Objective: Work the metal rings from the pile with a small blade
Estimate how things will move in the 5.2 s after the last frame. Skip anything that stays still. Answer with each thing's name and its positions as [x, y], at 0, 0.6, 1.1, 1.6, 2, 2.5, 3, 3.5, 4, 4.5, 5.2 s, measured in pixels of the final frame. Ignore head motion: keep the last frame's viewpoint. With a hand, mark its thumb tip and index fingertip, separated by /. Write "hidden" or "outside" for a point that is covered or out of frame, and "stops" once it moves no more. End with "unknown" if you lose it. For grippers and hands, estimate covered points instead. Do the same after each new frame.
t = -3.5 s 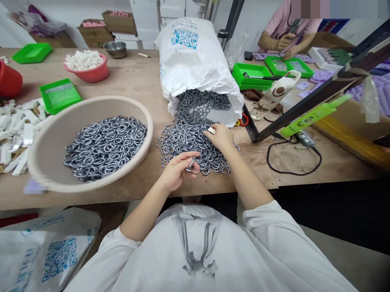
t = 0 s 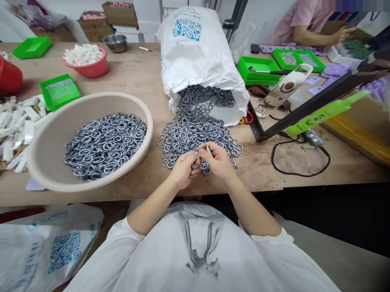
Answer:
small blade with white handle: [208, 150] [199, 160] [201, 139] [206, 152] [211, 154] [197, 164] [198, 150] [199, 141] [197, 148] [208, 144] [199, 160]
bunch of metal rings: [196, 161] [196, 162] [185, 169] [192, 170] [196, 164] [193, 165] [186, 165] [177, 166] [177, 166] [192, 162] [191, 168]
left hand: [203, 152]/[197, 163] [202, 153]/[195, 163] [191, 162]/[194, 164] [197, 152]/[200, 166] [200, 152]/[197, 165] [196, 149]/[193, 164] [189, 152]/[186, 168] [180, 154]/[183, 156] [182, 150]/[183, 153] [199, 152]/[196, 159] [199, 157]/[194, 165]
right hand: [200, 149]/[201, 153] [195, 161]/[207, 170] [196, 140]/[199, 138] [197, 154]/[199, 154] [197, 156]/[199, 153] [193, 165]/[205, 173] [195, 151]/[200, 163] [194, 144]/[197, 144] [193, 149]/[196, 151] [197, 146]/[197, 146] [197, 160]/[202, 169]

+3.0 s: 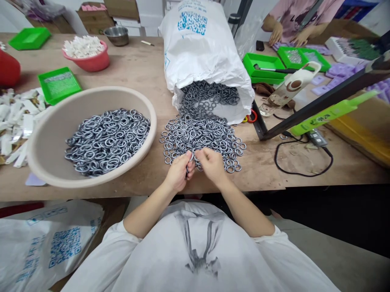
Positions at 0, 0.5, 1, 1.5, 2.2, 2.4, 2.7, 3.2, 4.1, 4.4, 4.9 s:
small blade with white handle: [202, 148] [202, 139] [199, 146] [212, 142] [203, 158] [202, 159] [198, 166] [194, 174] [213, 158] [205, 163] [210, 145]
bunch of metal rings: [190, 163] [180, 163] [180, 164] [196, 160] [195, 166] [196, 166] [196, 175] [164, 167] [199, 170] [198, 169] [182, 172]
left hand: [194, 150]/[189, 166] [184, 152]/[187, 153] [185, 148]/[186, 151] [204, 150]/[200, 157] [203, 155]/[198, 162] [203, 157]/[196, 163] [201, 167]/[194, 173] [168, 158]/[169, 159] [209, 155]/[203, 165] [207, 154]/[201, 164] [191, 153]/[186, 164]
right hand: [199, 148]/[203, 161] [196, 142]/[199, 141] [196, 147]/[199, 149] [202, 144]/[201, 144] [202, 158]/[206, 167] [199, 161]/[207, 170] [210, 141]/[218, 156] [195, 175]/[196, 175] [204, 156]/[203, 154] [204, 164]/[209, 172] [225, 140]/[228, 154]

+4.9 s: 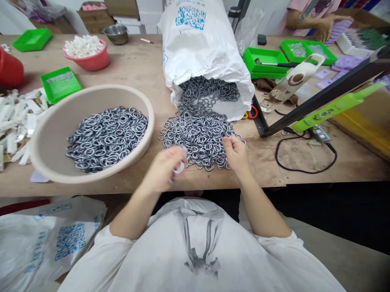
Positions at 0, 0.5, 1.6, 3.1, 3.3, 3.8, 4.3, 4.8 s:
small blade with white handle: [209, 142] [213, 130] [212, 142] [203, 138] [206, 148] [203, 152] [200, 156] [206, 136]
bunch of metal rings: hidden hidden [200, 149] [195, 146] [198, 147] [196, 155] [195, 157] [191, 163]
left hand: [187, 149]/[183, 160] [126, 132]/[123, 142] [202, 148]/[197, 157] [199, 143]/[197, 151] [200, 142]/[197, 156] [200, 147]/[193, 162] [198, 148]/[194, 162] [194, 159]/[195, 167]
right hand: [223, 137]/[227, 150] [210, 131]/[212, 134] [206, 145]/[202, 149] [194, 139]/[199, 144] [195, 150]/[199, 144] [198, 155]/[200, 160] [195, 159]/[205, 167] [197, 138]/[204, 139]

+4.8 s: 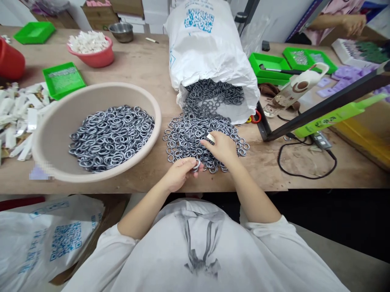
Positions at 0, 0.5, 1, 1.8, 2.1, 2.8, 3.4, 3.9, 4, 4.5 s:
small blade with white handle: [210, 138] [214, 135] [221, 146] [218, 148] [208, 160] [202, 141] [213, 154] [205, 158] stops
bunch of metal rings: [197, 165] [188, 159] [208, 154] [205, 158] [204, 160] [184, 159] [205, 151] [201, 155] stops
left hand: [200, 161]/[201, 169] [195, 149]/[193, 153] [211, 152]/[211, 154] [210, 150]/[204, 164] [208, 150]/[202, 164] [191, 157]/[193, 152] [206, 147]/[205, 159] [203, 145]/[199, 157] [203, 145]/[199, 156] [203, 146]/[200, 160]
right hand: [202, 140]/[208, 141] [205, 137]/[209, 141] [214, 148]/[207, 149] [213, 150]/[210, 159] [205, 163]/[214, 172] [199, 143]/[201, 142] [204, 152]/[206, 148] [203, 159]/[206, 165] stops

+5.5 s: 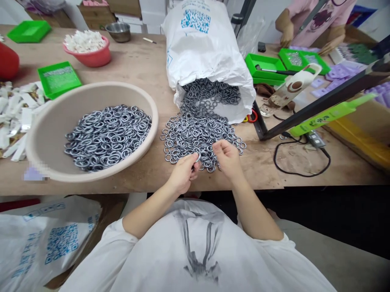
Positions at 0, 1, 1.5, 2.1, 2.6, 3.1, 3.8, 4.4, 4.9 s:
small blade with white handle: hidden [199, 135] [215, 148] [205, 153] [199, 141] [195, 134] [210, 154] [208, 143] [205, 134]
bunch of metal rings: hidden hidden [203, 151] [200, 152] [201, 158] [175, 157] [200, 155] [198, 168] [176, 158]
left hand: [203, 154]/[197, 168] [136, 134]/[133, 130] [205, 149]/[203, 158] [202, 147]/[196, 161] [206, 154]/[198, 169] [178, 153]/[182, 152] [203, 149]/[197, 160] [200, 159]/[194, 172] [182, 150]/[185, 152]
right hand: [211, 144]/[214, 153] [198, 137]/[198, 137] [203, 146]/[207, 151] [202, 153]/[206, 163] [205, 150]/[210, 163] [191, 138]/[193, 137] [200, 155]/[207, 164] [199, 143]/[211, 155] [192, 135]/[199, 143]

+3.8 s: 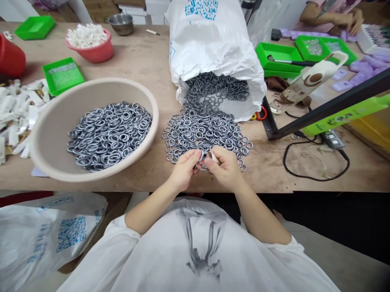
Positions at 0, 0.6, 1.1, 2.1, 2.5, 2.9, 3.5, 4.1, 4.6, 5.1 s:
small blade with white handle: [213, 156] [211, 143] [209, 133] [209, 162] [205, 135] [200, 134] [221, 149] [218, 153] [207, 158] [223, 147]
bunch of metal rings: [202, 157] [199, 170] [178, 158] [204, 159] [192, 164] [171, 162] [195, 154] [208, 155] [202, 157] [195, 162]
left hand: [205, 150]/[199, 161] [201, 161]/[195, 173] [183, 150]/[187, 151] [207, 156]/[199, 164] [195, 160]/[198, 165] [177, 149]/[180, 155] [202, 145]/[200, 151] [212, 152]/[210, 155] [207, 148]/[199, 158] [199, 156]/[196, 162]
right hand: [202, 156]/[210, 165] [202, 143]/[214, 155] [195, 134]/[202, 142] [203, 167]/[216, 174] [197, 138]/[202, 135] [196, 138]/[198, 135] [208, 147]/[210, 152] [206, 154]/[204, 151] [205, 162]/[208, 167] [235, 131]/[233, 144]

